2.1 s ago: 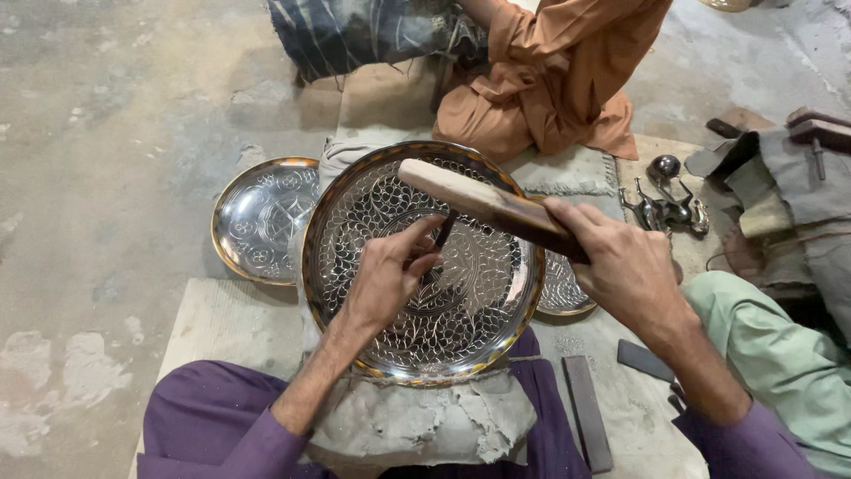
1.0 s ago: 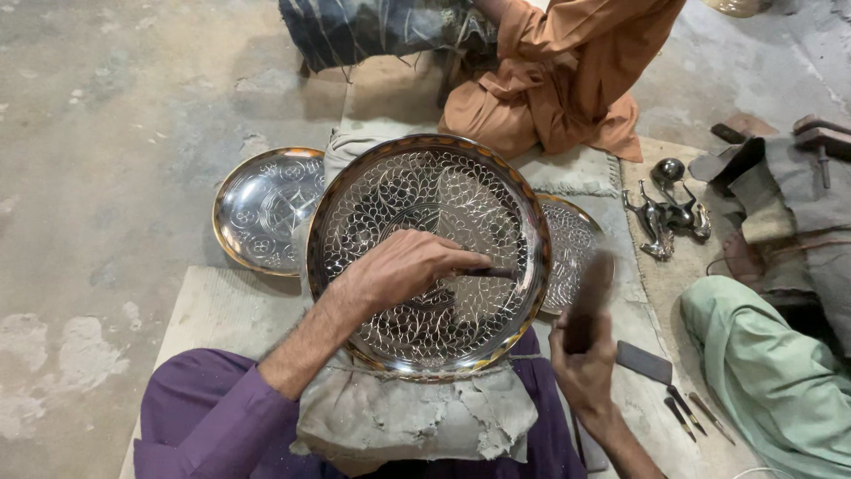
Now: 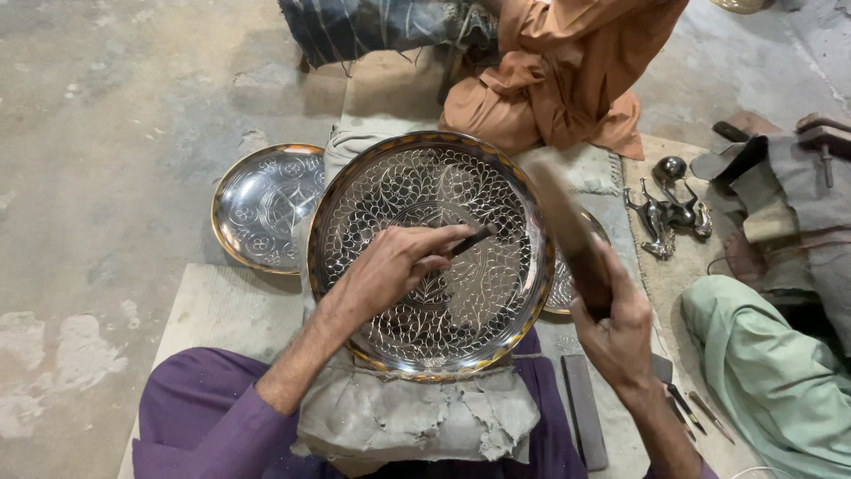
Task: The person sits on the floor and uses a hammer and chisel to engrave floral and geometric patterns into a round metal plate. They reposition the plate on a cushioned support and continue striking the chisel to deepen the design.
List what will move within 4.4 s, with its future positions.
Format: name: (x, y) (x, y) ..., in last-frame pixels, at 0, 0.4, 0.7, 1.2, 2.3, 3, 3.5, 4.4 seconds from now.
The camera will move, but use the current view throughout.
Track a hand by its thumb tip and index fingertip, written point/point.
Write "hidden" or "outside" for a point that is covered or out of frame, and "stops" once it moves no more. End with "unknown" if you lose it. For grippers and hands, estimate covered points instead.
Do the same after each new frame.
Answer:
long wooden mallet stick: (572, 242) (553, 257) (576, 267) (549, 230) (513, 201) (543, 213) (548, 214) (596, 272)
small dark steel chisel: (463, 245) (471, 251) (470, 255) (433, 230) (428, 234) (425, 235) (459, 232) (482, 258)
left hand: (449, 266)/(472, 227) (451, 268)/(478, 234) (450, 274)/(480, 239) (437, 254)/(432, 213) (434, 253)/(423, 216) (426, 245)/(422, 219) (452, 257)/(460, 217) (461, 276)/(491, 244)
right hand: (579, 292)/(605, 234) (576, 304)/(585, 254) (575, 307)/(600, 263) (578, 289)/(581, 226) (558, 212)/(513, 169) (602, 224)/(545, 186) (595, 267)/(588, 211) (575, 302)/(589, 285)

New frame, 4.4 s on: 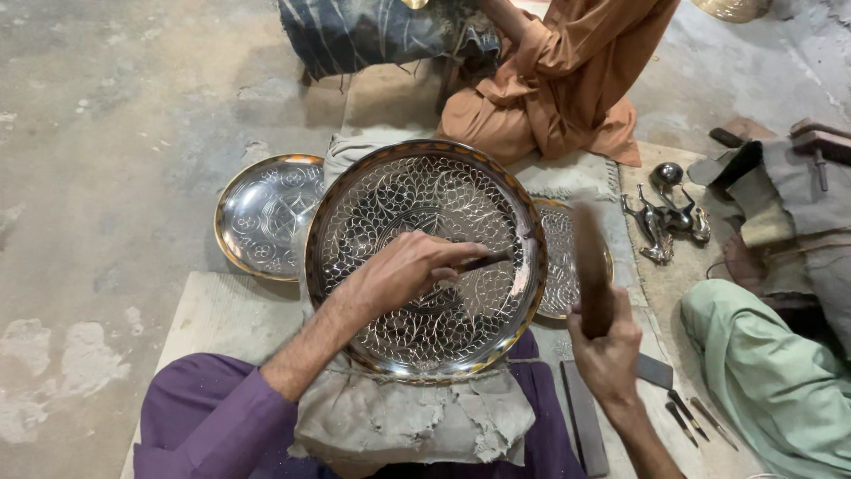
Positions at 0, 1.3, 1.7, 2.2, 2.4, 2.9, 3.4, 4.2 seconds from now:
long wooden mallet stick: (593, 277) (553, 293) (580, 236) (550, 266) (580, 278) (551, 269) (563, 280) (523, 218)
small dark steel chisel: (479, 263) (473, 266) (449, 245) (468, 260) (474, 266) (463, 258) (458, 254) (423, 233)
left hand: (458, 281)/(487, 249) (454, 281)/(481, 255) (442, 267)/(453, 231) (451, 275)/(475, 242) (454, 287)/(483, 251) (450, 276)/(467, 240) (444, 274)/(462, 237) (429, 257)/(423, 218)
right hand: (573, 307)/(586, 290) (566, 331)/(577, 297) (586, 289)/(608, 228) (581, 314)/(577, 257) (575, 316)/(598, 268) (587, 315)/(579, 264) (603, 319)/(586, 266) (580, 257)/(546, 200)

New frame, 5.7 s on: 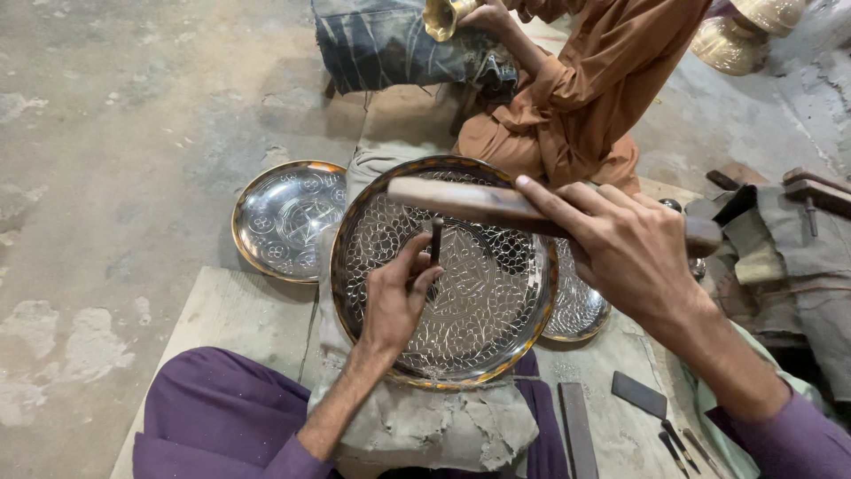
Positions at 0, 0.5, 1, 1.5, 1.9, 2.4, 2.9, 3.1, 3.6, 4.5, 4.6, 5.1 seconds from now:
long wooden mallet stick: (532, 213) (513, 212) (524, 212) (522, 201) (509, 208) (522, 196) (523, 201) (525, 206) (612, 368) hidden hidden hidden
small dark steel chisel: (435, 247) (425, 250) (428, 250) (437, 251) (427, 255) (444, 258) (434, 256) (436, 258) (276, 259) (305, 286) (324, 282) (507, 301)
densely engraved round metal plate: (444, 271) (444, 271) (444, 271) (444, 271) (444, 271) (444, 271) (444, 271) (444, 271) (444, 271) (442, 269) (467, 263) (701, 349)
left hand: (437, 268)/(434, 238) (436, 269)/(426, 238) (436, 271)/(429, 244) (439, 274)/(434, 239) (434, 269)/(428, 245) (443, 280)/(444, 246) (440, 276)/(436, 249) (438, 280)/(435, 251) (304, 279)/(287, 267) (334, 270)/(325, 246) (352, 267)/(347, 244) (511, 294)/(528, 279)
right hand: (557, 229)/(522, 179) (542, 242)/(511, 174) (574, 240)/(528, 175) (579, 249)/(542, 179) (565, 236)/(535, 175) (577, 247)/(555, 173) (569, 257)/(555, 187) (582, 247)/(557, 184) (583, 390)/(594, 371) (538, 265)/(520, 253) (569, 265)/(553, 251) (818, 420)/outside

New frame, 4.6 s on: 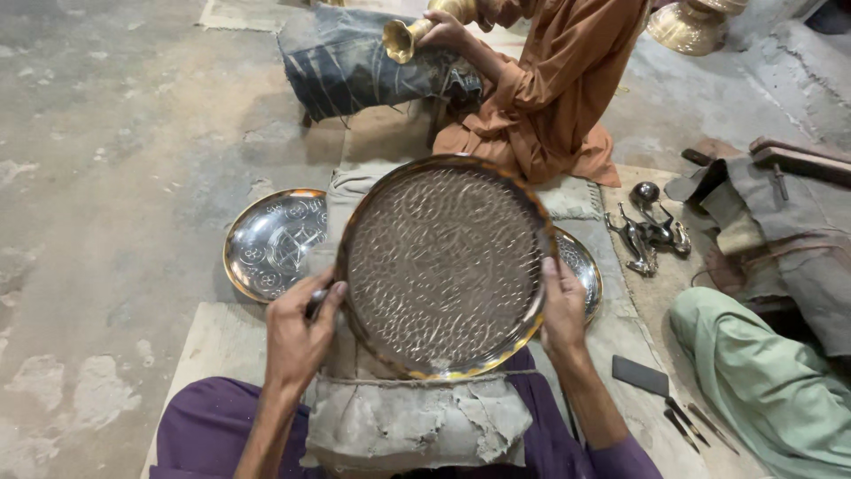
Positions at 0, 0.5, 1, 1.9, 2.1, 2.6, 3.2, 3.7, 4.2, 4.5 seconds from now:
small dark steel chisel: (315, 303) (495, 300) (349, 295) (210, 342) (220, 342) (235, 327) (248, 305) (221, 284) (133, 281) (118, 314)
densely engraved round metal plate: (447, 267) (680, 323) (662, 275) (548, 279) (543, 279) (542, 276) (577, 268) stops
flower-engraved round metal plate: (290, 250) (290, 250) (290, 250) (290, 250) (290, 250) (290, 250) (287, 249) (276, 253) (186, 282) (186, 328)
left hand: (340, 286)/(334, 265) (498, 293)/(512, 276) (388, 288)/(387, 269) (260, 321)/(251, 310) (266, 322)/(258, 313) (260, 298)/(250, 296) (269, 267)/(256, 282) (233, 255)/(215, 259) (130, 247)/(127, 248) (101, 282)/(106, 259)
right hand: (553, 258)/(536, 247) (812, 379)/(845, 370) (731, 325)/(738, 309) (572, 306)/(583, 305) (569, 327)/(581, 314) (544, 311)/(540, 300) (577, 299)/(575, 292) (534, 360)/(533, 342) stops

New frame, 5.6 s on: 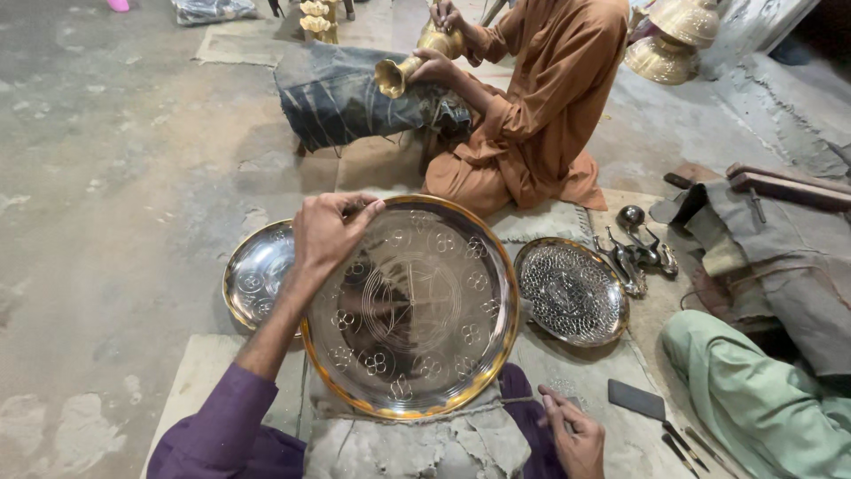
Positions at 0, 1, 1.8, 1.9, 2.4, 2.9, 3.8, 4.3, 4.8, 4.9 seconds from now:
long wooden mallet stick: hidden hidden hidden hidden hidden hidden (586, 442) (556, 347) (531, 324) (526, 327)
small dark steel chisel: (348, 210) (286, 387) (290, 405) (287, 407) (234, 383) (359, 334) (428, 311) (443, 323) (447, 328) (449, 332)
left hand: (379, 207)/(375, 200) (317, 368)/(314, 369) (322, 392)/(314, 394) (320, 391)/(313, 394) (252, 381)/(250, 369) (372, 354)/(363, 315) (425, 339)/(431, 291) (432, 348)/(447, 307) (436, 352)/(453, 310) (436, 353)/(454, 314)
right hand: (542, 385)/(534, 397) (473, 411)/(477, 402) (387, 476)/(401, 453) (401, 450)/(406, 431) (517, 395)/(516, 387) (537, 414)/(536, 392) (570, 466)/(574, 450) (559, 409)/(577, 365) (552, 372)/(553, 313) (555, 368)/(548, 312)

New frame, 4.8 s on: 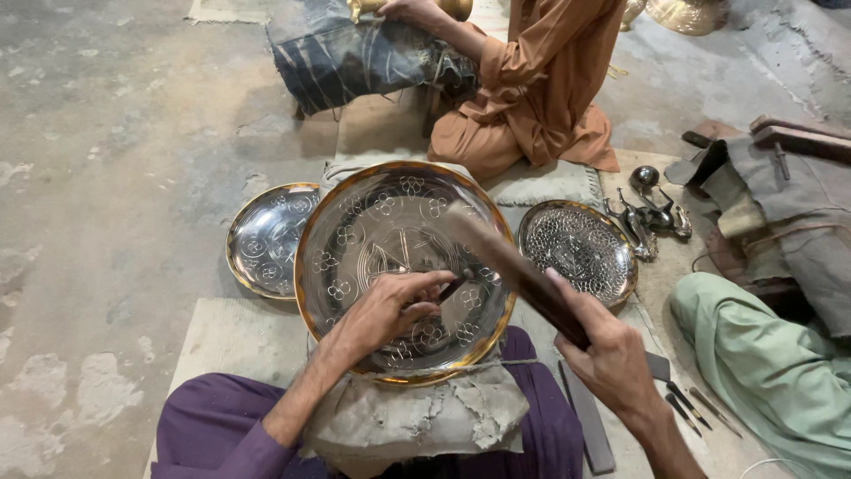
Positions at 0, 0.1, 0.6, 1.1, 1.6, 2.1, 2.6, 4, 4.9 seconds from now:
long wooden mallet stick: (535, 286) (529, 289) (533, 292) (553, 281) (554, 290) (544, 291) (556, 297) (482, 225) (532, 285)
small dark steel chisel: (449, 290) (451, 294) (451, 293) (459, 301) (457, 299) (454, 296) (445, 292) (424, 286) (449, 302)
left hand: (438, 313)/(455, 273) (438, 315)/(456, 276) (440, 313)/(455, 273) (441, 319)/(466, 284) (440, 319)/(460, 282) (438, 321)/(454, 280) (431, 316)/(446, 278) (422, 311)/(425, 275) (435, 323)/(451, 285)
right hand: (555, 333)/(557, 274) (558, 330)/(552, 274) (565, 340)/(560, 280) (560, 341)/(562, 276) (553, 342)/(566, 283) (551, 347)/(562, 282) (548, 358)/(568, 310) (533, 287)/(504, 221) (549, 345)/(551, 313)

